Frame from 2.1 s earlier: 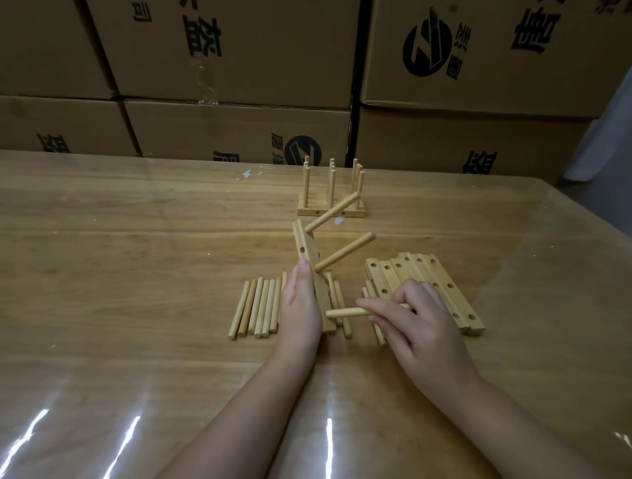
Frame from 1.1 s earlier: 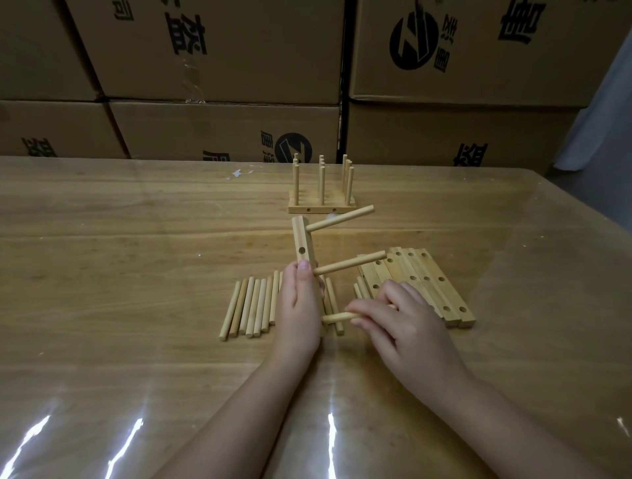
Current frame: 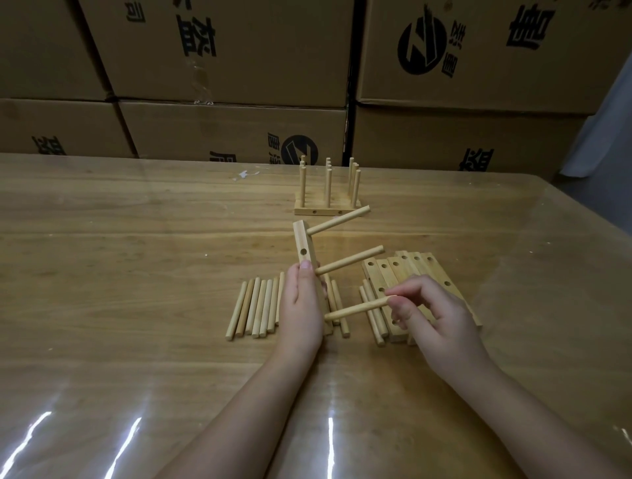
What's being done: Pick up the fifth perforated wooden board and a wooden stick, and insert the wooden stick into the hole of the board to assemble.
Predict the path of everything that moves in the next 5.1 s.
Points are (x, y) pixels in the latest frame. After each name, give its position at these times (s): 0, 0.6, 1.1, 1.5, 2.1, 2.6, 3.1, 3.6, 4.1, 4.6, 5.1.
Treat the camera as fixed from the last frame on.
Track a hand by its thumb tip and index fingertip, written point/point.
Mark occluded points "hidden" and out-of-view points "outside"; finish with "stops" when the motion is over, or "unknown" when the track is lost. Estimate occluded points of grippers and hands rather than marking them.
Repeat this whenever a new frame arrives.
perforated wooden board with pegs: (311, 277) (311, 277) (311, 277) (315, 278) (361, 300) (362, 302) (361, 299) (348, 292) (345, 288) (320, 266) (339, 263)
wooden stick: (359, 308) (359, 309) (360, 309) (366, 308) (392, 362) (392, 364) (392, 361) (386, 344) (385, 345) (374, 298) (401, 255)
left hand: (303, 261)/(324, 273) (303, 262)/(324, 275) (304, 262)/(325, 275) (309, 262)/(331, 275) (362, 285)/(378, 277) (367, 286)/(388, 285) (362, 284)/(382, 272) (346, 275)/(364, 276) (347, 276)/(359, 264) (313, 256)/(323, 242) (331, 265)/(342, 252)
right hand: (385, 298)/(384, 296) (389, 301)/(382, 301) (388, 301)/(384, 303) (401, 291)/(389, 288) (436, 265)/(421, 252) (432, 270)/(418, 270) (438, 264)/(426, 247) (407, 283)/(407, 295) (405, 284)/(410, 302) (397, 298)/(388, 298) (378, 302)/(381, 278)

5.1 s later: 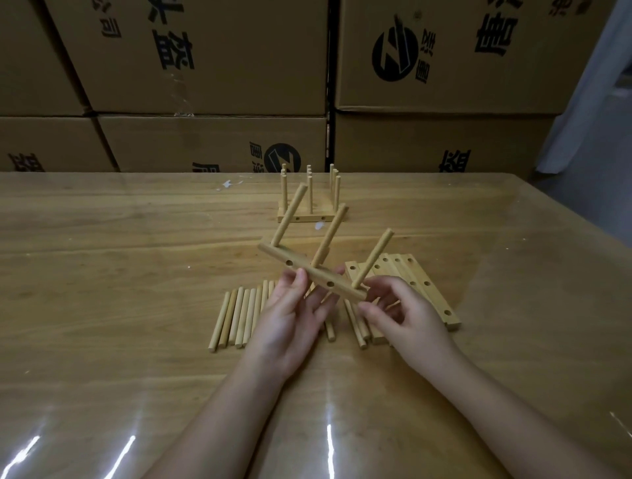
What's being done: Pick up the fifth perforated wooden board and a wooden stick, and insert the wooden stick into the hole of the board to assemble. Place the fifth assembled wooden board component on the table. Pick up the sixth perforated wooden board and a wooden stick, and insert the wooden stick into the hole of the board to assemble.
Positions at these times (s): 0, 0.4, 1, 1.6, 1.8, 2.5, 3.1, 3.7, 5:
perforated wooden board with pegs: (313, 270) (331, 270) (343, 268) (321, 231) (314, 222) stops
wooden stick: (372, 259) (386, 236) (390, 237) (349, 205) (340, 195) stops
perforated wooden board: (433, 290) (433, 290) (433, 290) (433, 290) (433, 290) (433, 290) (433, 290) (433, 290) (398, 270)
left hand: (309, 272)/(321, 258) (286, 267)/(296, 258) (294, 269)/(299, 260) (290, 232)/(288, 224) (288, 225)/(281, 219) (291, 223)/(274, 223) (284, 226)/(272, 221) (309, 285)/(317, 287) (342, 291)/(345, 293)
right hand: (358, 305)/(359, 282) (378, 284)/(376, 271) (385, 281)/(383, 266) (384, 287)/(373, 280) (384, 288)/(373, 282) (384, 289)/(373, 285) (396, 283)/(387, 278) (431, 275)/(423, 271) (405, 264)/(394, 255)

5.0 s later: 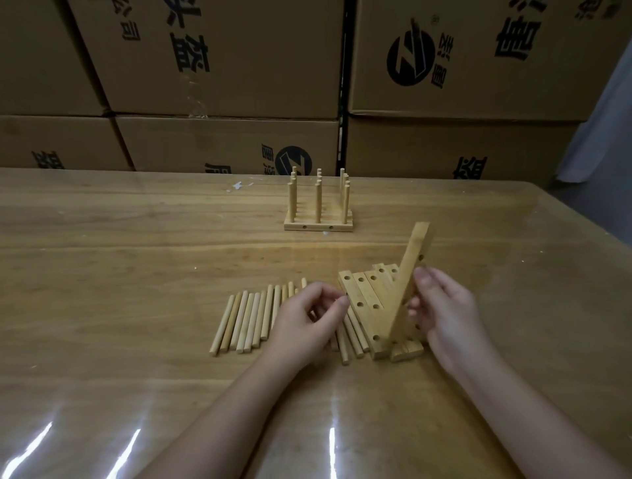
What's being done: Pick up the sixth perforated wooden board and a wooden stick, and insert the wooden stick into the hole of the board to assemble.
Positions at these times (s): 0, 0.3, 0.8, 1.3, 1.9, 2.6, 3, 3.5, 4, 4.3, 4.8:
perforated wooden board: (406, 281) (374, 289) (324, 268) (324, 280) (322, 280) (322, 279) (326, 281) (340, 278) (340, 282) (342, 286) (346, 285)
wooden stick: (352, 333) (352, 333) (352, 333) (352, 333) (343, 322) (343, 331) (381, 293) (379, 292) (386, 290) (395, 285) (404, 281)
left hand: (347, 300)/(350, 302) (361, 315)/(359, 299) (323, 279)/(317, 257) (320, 278)/(316, 258) (319, 278)/(313, 257) (319, 277)/(315, 257) (325, 281)/(325, 264) (338, 289)/(342, 261) (325, 283)/(341, 273) (329, 285)/(345, 274) (331, 289)/(343, 276)
right hand: (413, 275)/(402, 265) (381, 297)/(373, 280) (345, 347)/(339, 310) (341, 355)/(349, 339) (344, 361)/(342, 352) (352, 365)/(338, 356) (371, 303)/(367, 290) (375, 303)/(372, 295) (396, 290)/(380, 296) (392, 290)/(391, 279) (401, 287)/(401, 276)

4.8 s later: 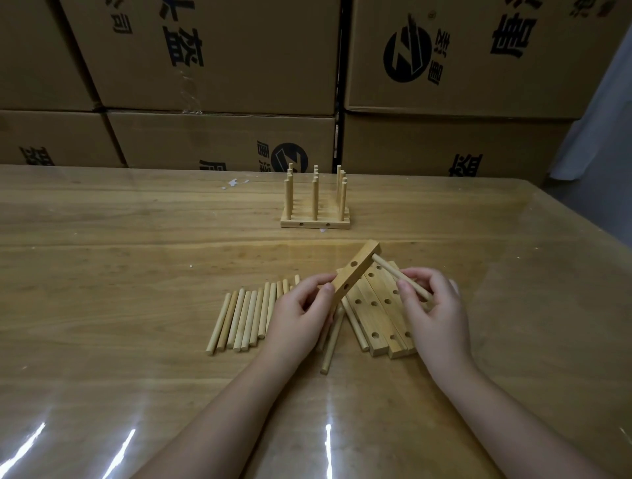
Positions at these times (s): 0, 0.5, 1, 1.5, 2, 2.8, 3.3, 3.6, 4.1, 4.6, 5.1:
perforated wooden board: (344, 281) (347, 284) (348, 285) (348, 285) (353, 281) (351, 290) (354, 288) stops
left hand: (329, 286)/(341, 273) (336, 292)/(345, 272) (338, 293)/(348, 273) (339, 294)/(347, 274) (346, 296)/(347, 268) (353, 302)/(351, 267) (354, 303)/(352, 267) (358, 305)/(357, 269) (365, 304)/(361, 265) (360, 308)/(360, 266) (358, 302)/(356, 265)
right hand: (400, 283)/(399, 273) (401, 283)/(401, 276) (400, 283)/(399, 284) (404, 277)/(395, 286) (402, 284)/(396, 273) (395, 288)/(388, 298) (400, 277)/(392, 306) (394, 282)/(386, 288) (399, 284)/(393, 294) (398, 280)/(390, 303) (397, 280)/(389, 300)

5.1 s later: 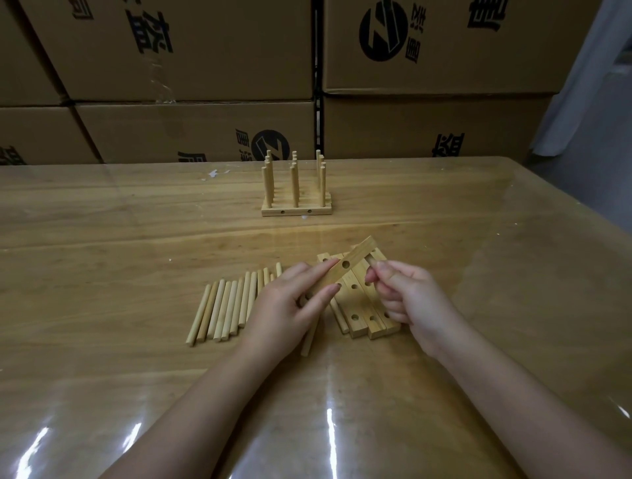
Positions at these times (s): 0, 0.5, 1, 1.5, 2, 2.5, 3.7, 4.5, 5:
perforated wooden board: (334, 274) (314, 266) (317, 267) (295, 253) (281, 253) (305, 265) (309, 271) (313, 276) (296, 266)
wooden stick: (378, 270) (369, 260) (372, 263) (336, 223) (279, 189) (333, 206) (354, 225) (366, 242) (341, 223)
wooden stick: (311, 333) (311, 333) (311, 333) (311, 333) (313, 336) (323, 351) (343, 278) (346, 285) (329, 267)
left hand: (334, 286)/(332, 249) (320, 276)/(313, 251) (316, 279)/(317, 262) (288, 258)/(296, 251) (275, 251)/(281, 242) (299, 260)/(303, 256) (303, 263)/(312, 259) (312, 271)/(316, 275) (292, 261)/(298, 259)
right hand: (374, 262)/(366, 282) (370, 269)/(374, 279) (374, 266)/(378, 292) (362, 269)/(366, 273) (321, 343)/(305, 335) (327, 343)/(312, 345) (352, 284)/(344, 272) (347, 286)/(342, 279) (361, 271)/(361, 258)

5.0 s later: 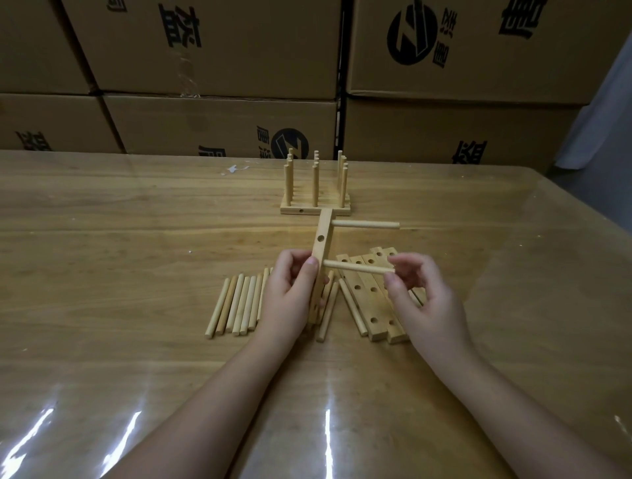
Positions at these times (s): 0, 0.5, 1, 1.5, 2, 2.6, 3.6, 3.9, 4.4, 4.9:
perforated wooden board: (318, 265) (320, 265) (322, 266) (312, 261) (310, 260) (295, 255) (296, 258) stops
wooden stick: (365, 224) (369, 229) (369, 224) (352, 215) (350, 213) (323, 200) (337, 212) (335, 211) (344, 217) (342, 216)
wooden stick: (358, 268) (359, 269) (361, 267) (351, 255) (349, 254) (327, 239) (337, 255) (336, 256) (342, 257) (341, 261)
wooden stick: (328, 311) (328, 311) (328, 311) (338, 317) (345, 312) (337, 293) (334, 302) (335, 302) (338, 302) (336, 307)
left hand: (313, 259)/(320, 258) (316, 261)/(322, 260) (315, 259)/(323, 256) (304, 254)/(310, 250) (302, 255)/(307, 250) (284, 249)/(293, 247) (287, 253)/(295, 248) (285, 253)/(295, 252) (294, 253)/(300, 249) (292, 254)/(299, 251)
right hand: (386, 273)/(386, 260) (389, 275)/(381, 271) (394, 270)/(393, 253) (340, 337)/(322, 328) (353, 325)/(354, 315) (364, 299)/(351, 294) (358, 300)/(345, 295) (359, 300)/(344, 298) (353, 304)/(347, 298) (358, 309)/(350, 313)

